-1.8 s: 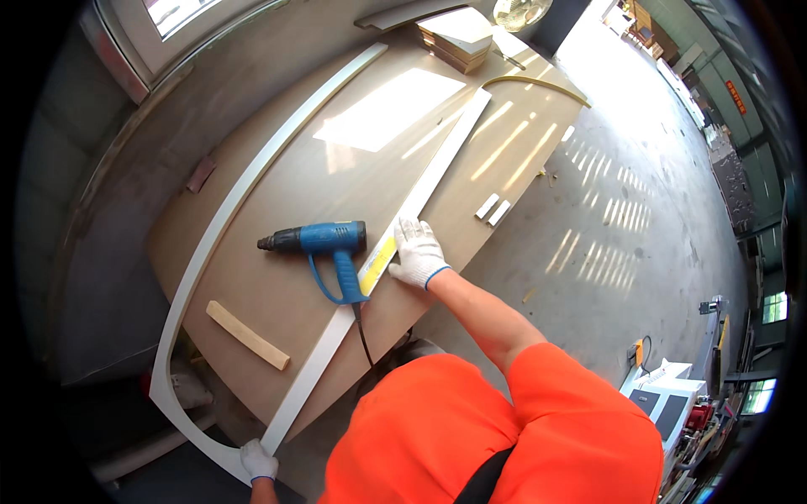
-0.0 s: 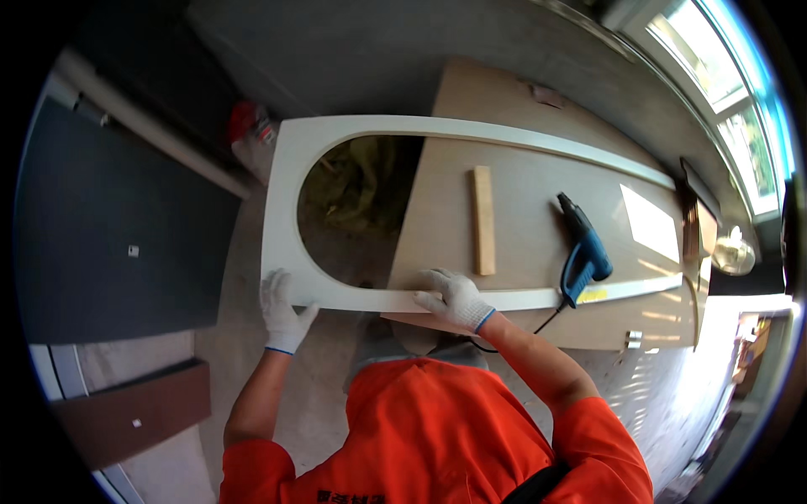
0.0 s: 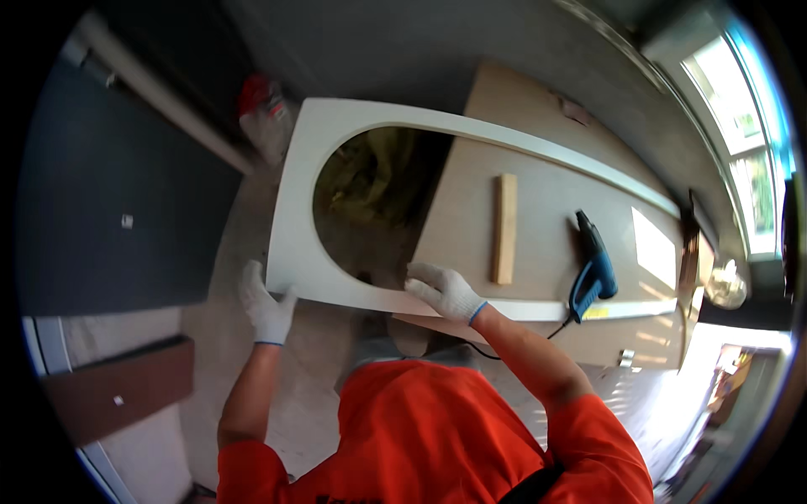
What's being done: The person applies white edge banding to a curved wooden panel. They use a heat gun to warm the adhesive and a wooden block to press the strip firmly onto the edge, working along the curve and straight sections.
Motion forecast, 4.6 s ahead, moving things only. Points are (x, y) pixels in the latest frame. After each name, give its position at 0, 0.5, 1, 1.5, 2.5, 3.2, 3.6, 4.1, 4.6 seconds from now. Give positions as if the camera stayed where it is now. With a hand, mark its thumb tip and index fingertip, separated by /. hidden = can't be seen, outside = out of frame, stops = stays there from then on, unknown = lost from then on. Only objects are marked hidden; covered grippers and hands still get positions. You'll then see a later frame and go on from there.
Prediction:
white U-shaped wooden panel: (378, 299) (339, 293) (342, 292) (324, 278) (312, 260) (323, 199) (326, 189) (326, 153) (334, 144)
left hand: (301, 294)/(273, 267) (297, 270)/(299, 272) (304, 272)/(305, 274) (301, 269)/(301, 270) (304, 251)/(309, 251) (306, 257)/(308, 247) (327, 114)/(325, 111) (328, 117)/(315, 123) (328, 122)/(314, 129)
right hand: (410, 287)/(413, 270) (320, 229)/(311, 248) (330, 210)/(313, 224) (327, 301)/(332, 253) (327, 298)/(339, 285) (321, 192)/(326, 201) (305, 220)/(313, 219) (388, 161)/(370, 156) (433, 154)/(411, 128)

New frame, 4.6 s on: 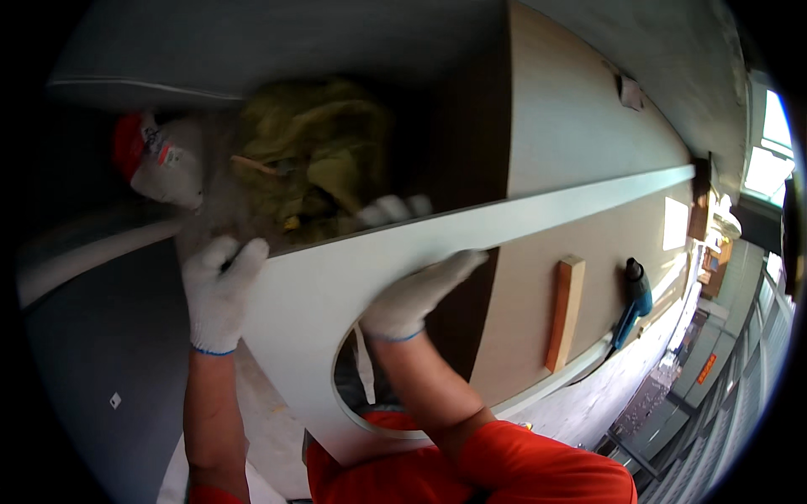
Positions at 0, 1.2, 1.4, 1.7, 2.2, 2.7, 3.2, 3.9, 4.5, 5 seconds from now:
white U-shaped wooden panel: (303, 315) (533, 383) (549, 381) (519, 385) (568, 361) (522, 389) (579, 362) (546, 329) (614, 295) (639, 270)
blue heat gun: (638, 294) (638, 294) (638, 294) (638, 294) (638, 294) (638, 294) (638, 294) (635, 290) (648, 385) (636, 384)
left hand: (256, 246)/(241, 275) (342, 359)/(336, 330) (405, 446)/(417, 424) (396, 434)/(399, 416) (481, 401)/(487, 389) (438, 427)/(436, 424) (453, 418)/(455, 410) (485, 380)/(486, 370) (592, 316)/(595, 301) (629, 288)/(631, 271)
right hand: (473, 250)/(419, 199) (445, 427)/(455, 407) (471, 415)/(484, 394) (549, 372)/(569, 347) (499, 402)/(505, 386) (570, 364)/(583, 346) (513, 397)/(529, 371) (614, 319)/(611, 310) (624, 391)/(624, 392) (618, 391)/(618, 389)

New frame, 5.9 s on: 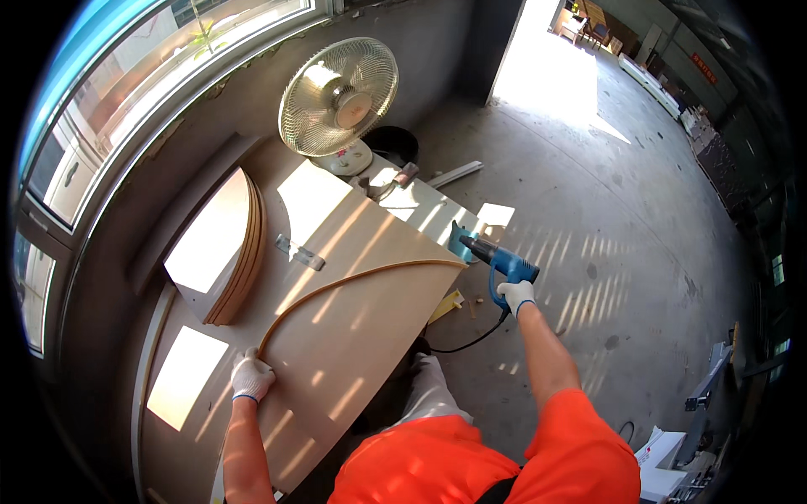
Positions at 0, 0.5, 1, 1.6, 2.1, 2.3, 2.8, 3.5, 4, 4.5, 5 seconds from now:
white U-shaped wooden panel: (221, 479) (216, 476) (212, 477) (208, 483) (218, 491) (220, 490) (222, 493) stops
blue heat gun: (507, 262) (430, 221) (408, 239) (408, 239) hidden hidden hidden hidden hidden hidden hidden
flat metal blade: (300, 253) (300, 253) (295, 251) (276, 362) (265, 381) (263, 379) (253, 377) (269, 378) (278, 375) (286, 374) (299, 387)
thin edge banding strip end: (353, 277) (353, 277) (353, 277) (277, 352) (300, 357) (375, 392) (359, 396) (373, 389) (381, 384) stops
left hand: (269, 372)/(256, 353) (266, 379)/(258, 361) (273, 371)/(272, 361) (271, 386)/(260, 373) (281, 376)/(289, 372) (274, 351)/(294, 364) (278, 353)/(295, 369) (281, 354)/(298, 369) (287, 356)/(300, 368) stops
right hand: (499, 287)/(505, 290) (445, 230)/(454, 223) (312, 263)/(323, 247) (289, 370)/(286, 366) (288, 386)/(298, 391) (290, 384)/(299, 390) (277, 376)/(293, 382) (296, 381)/(308, 384) (312, 383)/(319, 387) stops

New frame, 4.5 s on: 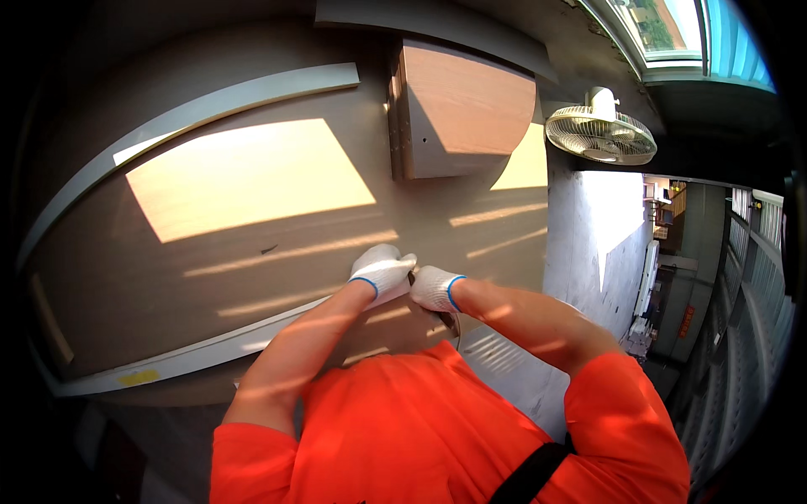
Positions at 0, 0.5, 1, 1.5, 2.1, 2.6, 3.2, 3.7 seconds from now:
white U-shaped wooden panel: (170, 365) (168, 365) (166, 366) (175, 388) (163, 401) (153, 394) (169, 410) (221, 399)
flat metal blade: (419, 285) (435, 312) (420, 290) (478, 307) (407, 291) (402, 327) (413, 379) (459, 366)
left hand: (418, 261)/(397, 269) (420, 264)/(398, 270) (406, 251)/(391, 261) (408, 269)/(396, 258) (404, 273)/(383, 249) (147, 365)/(139, 381) (159, 374)/(159, 368) (230, 379)/(224, 375)
right hand: (420, 301)/(421, 305) (418, 302)/(418, 306) (408, 294)/(413, 304) (468, 310)/(472, 305) (391, 291)/(395, 297) (384, 326)/(391, 336) (397, 376)/(403, 381) (448, 358)/(450, 359)

